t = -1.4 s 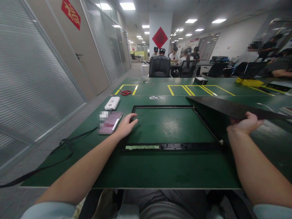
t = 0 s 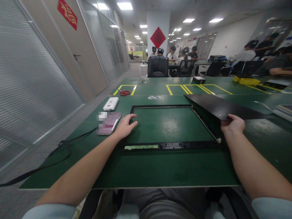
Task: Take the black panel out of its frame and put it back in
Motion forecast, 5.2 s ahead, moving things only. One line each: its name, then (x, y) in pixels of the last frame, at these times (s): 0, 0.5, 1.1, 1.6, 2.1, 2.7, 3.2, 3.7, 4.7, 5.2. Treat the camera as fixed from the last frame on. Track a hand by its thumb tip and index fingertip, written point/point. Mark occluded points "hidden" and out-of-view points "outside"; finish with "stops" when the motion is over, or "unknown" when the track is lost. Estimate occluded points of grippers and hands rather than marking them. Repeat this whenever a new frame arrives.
black flat panel: (204, 104) (189, 101) (161, 117) (161, 120) (164, 121) stops
left hand: (137, 122)/(136, 117) (124, 110)/(127, 109) (125, 114)/(129, 109) (129, 116)/(130, 112) (133, 117)/(135, 114) (133, 118)/(135, 113) (133, 116)/(134, 115) (133, 120)/(135, 113) (134, 119)/(133, 114) (135, 120)/(134, 116)

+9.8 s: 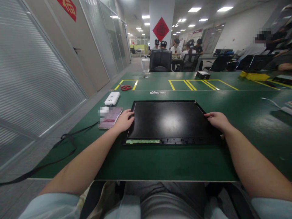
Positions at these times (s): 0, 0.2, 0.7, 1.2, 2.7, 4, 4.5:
left hand: (133, 117)/(134, 114) (133, 117)/(135, 114) (133, 117)/(134, 113) (133, 117)/(135, 113) (133, 117)/(135, 113) (134, 114)/(130, 106) (132, 111)/(136, 106)

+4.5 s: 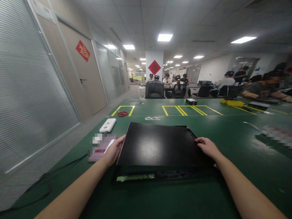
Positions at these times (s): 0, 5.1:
black flat panel: (161, 144) (174, 129)
left hand: (127, 140)/(131, 134) (121, 133)/(127, 133)
right hand: (199, 145)/(195, 142) (207, 134)/(203, 133)

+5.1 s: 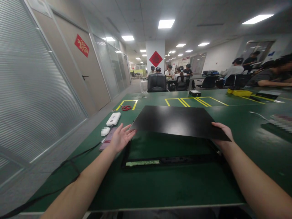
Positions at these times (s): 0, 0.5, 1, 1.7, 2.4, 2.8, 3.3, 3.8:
black flat panel: (177, 120) (163, 130) (161, 130) (163, 135) (165, 135) stops
left hand: (126, 124)/(132, 124) (127, 133)/(133, 124) (130, 125)/(129, 124) (134, 131)/(133, 129) (132, 134)/(135, 127) (133, 132)/(132, 129) (132, 132)/(133, 128) (136, 135)/(136, 131)
right hand: (210, 123)/(207, 123) (200, 130)/(197, 127) (199, 127)/(200, 123) (203, 126)/(202, 124) (204, 127)/(203, 126) stops

